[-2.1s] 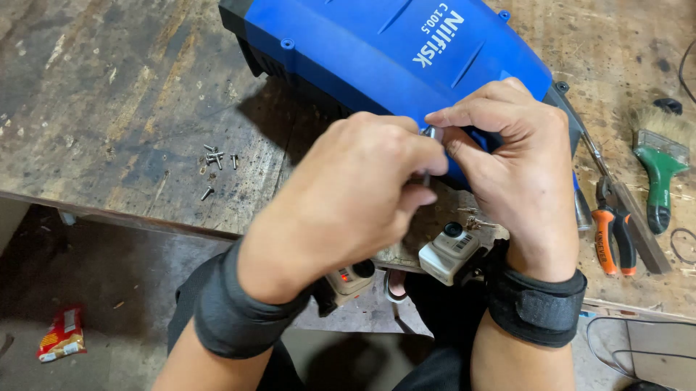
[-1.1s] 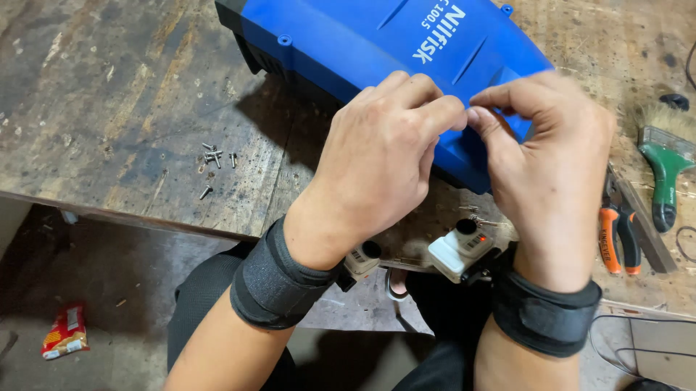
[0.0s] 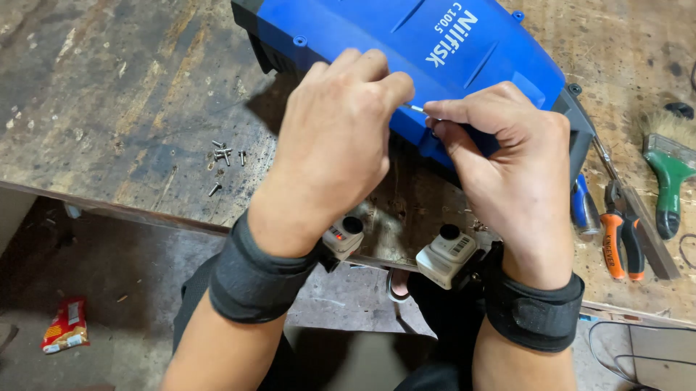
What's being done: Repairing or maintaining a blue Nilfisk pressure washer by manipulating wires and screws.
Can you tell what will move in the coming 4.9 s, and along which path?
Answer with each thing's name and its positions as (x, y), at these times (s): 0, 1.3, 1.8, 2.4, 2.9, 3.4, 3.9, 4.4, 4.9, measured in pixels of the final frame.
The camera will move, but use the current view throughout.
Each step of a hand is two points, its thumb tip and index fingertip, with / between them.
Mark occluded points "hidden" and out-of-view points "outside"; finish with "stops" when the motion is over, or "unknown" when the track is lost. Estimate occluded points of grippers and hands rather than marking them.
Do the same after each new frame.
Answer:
small L-shaped metal hex key: (420, 110) (406, 185) hidden hidden hidden hidden hidden (408, 191) (483, 137)
left hand: (380, 115)/(403, 101) (382, 151)/(387, 115) (380, 153)/(377, 130) (391, 147)/(389, 133) (395, 134)/(403, 106) (357, 136)/(350, 90) (372, 139)/(362, 98) (386, 123)/(375, 84) (443, 148)/(462, 132)
right hand: (447, 128)/(431, 103) (427, 216)/(427, 197) (408, 203)/(404, 186) (426, 202)/(417, 183) (523, 149)/(517, 137) (396, 237)/(386, 211) (383, 192)/(388, 185) (430, 175)/(446, 172) (518, 124)/(531, 113)

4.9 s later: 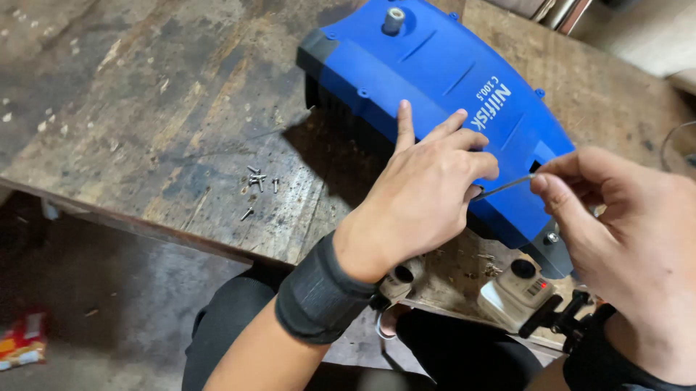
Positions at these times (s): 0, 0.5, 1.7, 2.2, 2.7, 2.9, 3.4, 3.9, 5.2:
small L-shaped metal hex key: (506, 186) (502, 177) (488, 175) (483, 184) (496, 176) (491, 190) (487, 183) (499, 182) (494, 182)
left hand: (471, 190)/(488, 179) (490, 206)/(487, 197) (466, 196)/(466, 190) (463, 197)/(463, 194) (466, 201)/(472, 193) (469, 206)/(472, 199) (470, 203)/(465, 197) (476, 205)/(459, 198) (479, 196)/(464, 196)
right hand: (536, 180)/(545, 173) (521, 152)/(529, 156) (510, 170)/(516, 170) (499, 188)/(512, 170) (498, 174)/(502, 157) (500, 179)/(500, 180) (496, 196)/(507, 190) (518, 173)/(533, 160) (491, 192)/(511, 183)

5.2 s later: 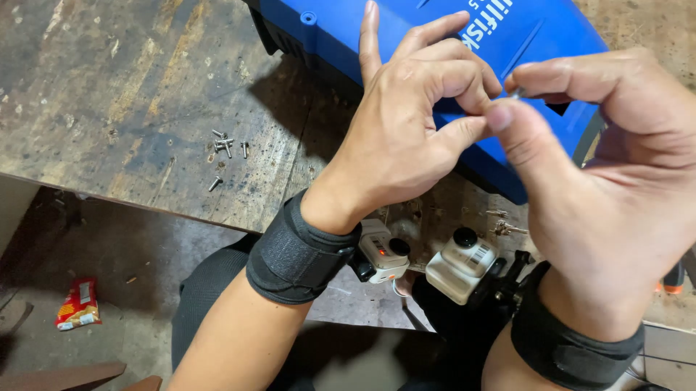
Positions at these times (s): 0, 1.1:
left hand: (492, 123)/(470, 126) (491, 125)/(493, 112)
right hand: (498, 114)/(529, 94) (527, 68)/(515, 92)

